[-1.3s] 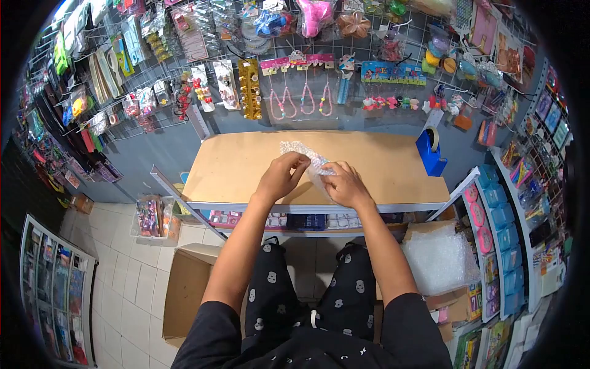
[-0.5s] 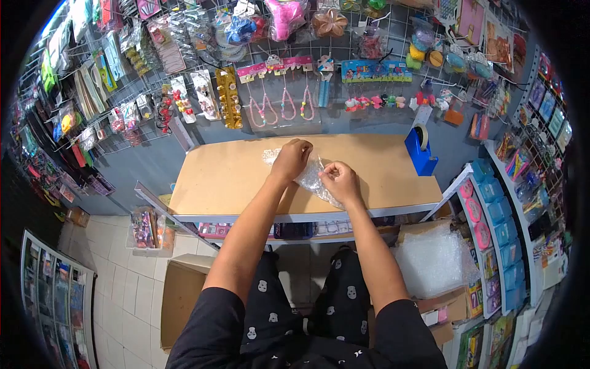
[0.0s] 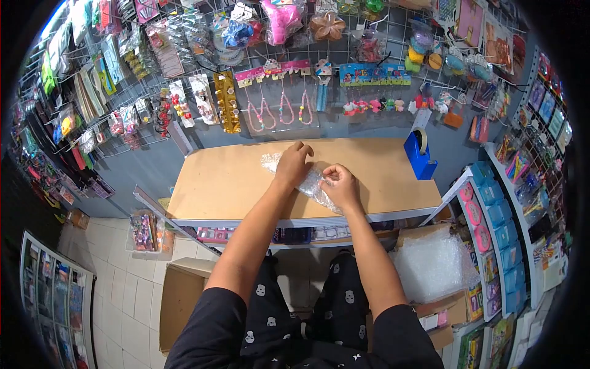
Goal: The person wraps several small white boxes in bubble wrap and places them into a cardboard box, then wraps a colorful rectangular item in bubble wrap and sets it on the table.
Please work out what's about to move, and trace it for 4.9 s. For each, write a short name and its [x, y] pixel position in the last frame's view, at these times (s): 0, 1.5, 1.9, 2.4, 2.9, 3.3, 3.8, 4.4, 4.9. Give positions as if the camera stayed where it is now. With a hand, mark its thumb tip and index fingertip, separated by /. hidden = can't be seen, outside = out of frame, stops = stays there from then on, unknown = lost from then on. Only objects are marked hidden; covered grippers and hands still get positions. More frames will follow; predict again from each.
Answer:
colorful rectangular item in bubble wrap: [309, 182] [290, 199] [283, 201] [281, 201] [274, 193] [273, 188] stops
left hand: [311, 162]/[311, 153] [276, 204]/[280, 192] [271, 215]/[274, 199] [285, 228]/[275, 199] [282, 225]/[284, 205] [286, 214]/[278, 205] [282, 208]/[274, 194] [266, 208]/[271, 196] [262, 208]/[267, 197]
right hand: [321, 182]/[327, 174] [361, 164]/[362, 161] [355, 163]/[356, 161] [322, 220]/[305, 214] [301, 220]/[291, 215] [284, 195]/[283, 189] [278, 188]/[289, 184] [281, 167]/[294, 162] [277, 167]/[280, 165]

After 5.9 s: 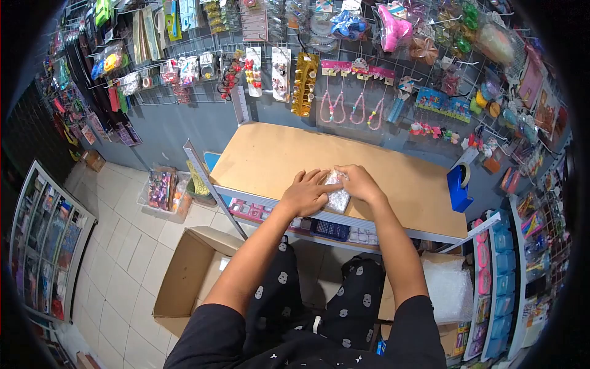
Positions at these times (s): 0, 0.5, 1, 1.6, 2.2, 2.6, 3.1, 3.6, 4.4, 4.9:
left hand: [323, 197]/[338, 185] [326, 198]/[333, 184] [329, 197]/[335, 182] [333, 199]/[333, 178] [339, 176]/[338, 165] [344, 169]/[340, 166] [336, 190]/[341, 182] [336, 193]/[341, 190] [334, 198]/[339, 191] [334, 202]/[339, 193]
right hand: [342, 177]/[335, 168] [330, 196]/[334, 174] [336, 207]/[339, 181] [343, 207]/[357, 179] [340, 209]/[345, 192] [339, 208]/[344, 193] [340, 205]/[346, 192] [349, 198]/[346, 185] [349, 202]/[343, 197] [355, 210]/[358, 197]

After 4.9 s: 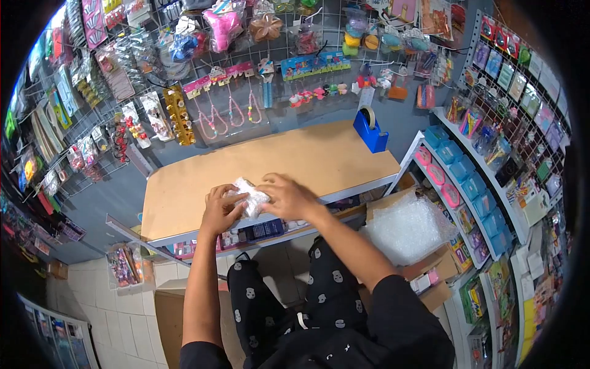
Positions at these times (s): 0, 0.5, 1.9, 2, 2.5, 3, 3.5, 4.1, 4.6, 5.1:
right hand: [265, 204]/[261, 191] [385, 127]/[387, 129] [384, 135]/[386, 140] [385, 132]/[384, 139] [381, 136]/[381, 140] [383, 135]/[384, 140] [366, 148]/[369, 149] [267, 200]/[261, 194] [251, 191]/[248, 195] [253, 192]/[251, 198]

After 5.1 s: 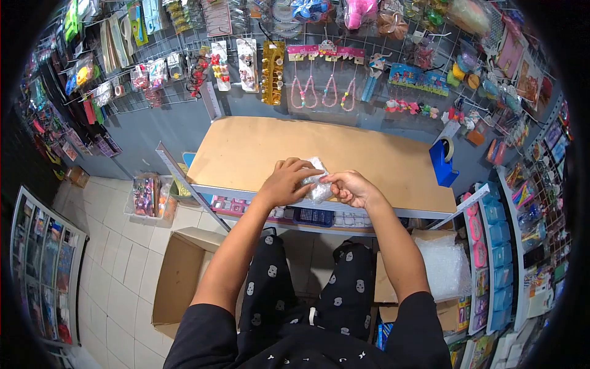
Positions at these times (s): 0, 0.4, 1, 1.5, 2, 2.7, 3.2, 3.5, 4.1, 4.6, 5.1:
colorful rectangular item in bubble wrap: [317, 182] [320, 181] [319, 181] [321, 181] [316, 180] [329, 168] [327, 172] [292, 209] [191, 296] [215, 310] [227, 324]
left hand: [313, 188]/[320, 174] [313, 186]/[320, 176] [313, 187]/[321, 177] [313, 187]/[322, 176] [313, 198]/[313, 156] [311, 179]/[312, 167] [314, 175]/[307, 167] [277, 217]/[272, 206] [190, 304]/[187, 301] [214, 317]/[215, 318] [223, 329]/[224, 331]
right hand: [326, 177]/[321, 181] [343, 176]/[326, 185] [332, 186]/[324, 177] [338, 186]/[333, 169] [327, 201]/[323, 184] [352, 165]/[345, 162] [347, 170]/[343, 165] [348, 172]/[346, 166] [358, 169]/[356, 162] [361, 167]/[361, 163] [366, 165]/[367, 161]

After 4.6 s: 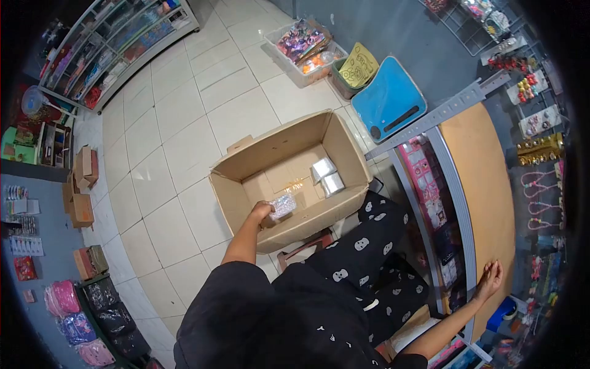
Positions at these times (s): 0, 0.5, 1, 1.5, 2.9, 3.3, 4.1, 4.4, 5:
colorful rectangular item in bubble wrap: [281, 205] [271, 218] [273, 215] [278, 219] hidden hidden hidden hidden hidden
left hand: [274, 210]/[274, 210] [264, 221]/[261, 221] [266, 218]/[264, 211] [279, 214]/[275, 204] [492, 237]/[496, 222] [491, 236]/[496, 223] [490, 232]/[494, 221] stops
right hand: [496, 264]/[497, 260] [497, 266]/[498, 263] [497, 266]/[498, 264] [495, 266]/[495, 265] [487, 269]/[489, 265] [493, 272]/[494, 270] [492, 274]/[492, 272] [491, 274]/[491, 269] [482, 281]/[489, 276]

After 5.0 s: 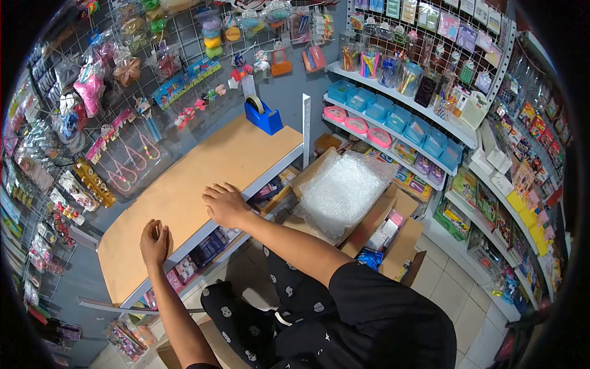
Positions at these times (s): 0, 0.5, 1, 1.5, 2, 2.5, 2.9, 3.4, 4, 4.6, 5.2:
clear bubble wrap sheet: [346, 193] [346, 193] [346, 193] [343, 189] [348, 189] [348, 187] [350, 185] [351, 184] [386, 167] [320, 206] [257, 271]
left hand: [163, 228]/[157, 223] [164, 228]/[157, 223] [164, 228]/[157, 223] [164, 228]/[157, 223] [163, 229]/[157, 224] [245, 220]/[242, 213] [333, 237]/[336, 216] [338, 241]/[335, 220] [338, 236]/[335, 221] [303, 201]/[316, 201] [234, 276]/[256, 264]
right hand: [208, 208]/[205, 196] [213, 216]/[211, 204] [268, 236]/[261, 220] [314, 215]/[324, 187] [323, 198]/[326, 188] [327, 201]/[330, 189] [329, 205]/[329, 191] [336, 197]/[338, 192] [396, 163]/[391, 160] [313, 227]/[310, 214] [277, 248]/[277, 239]

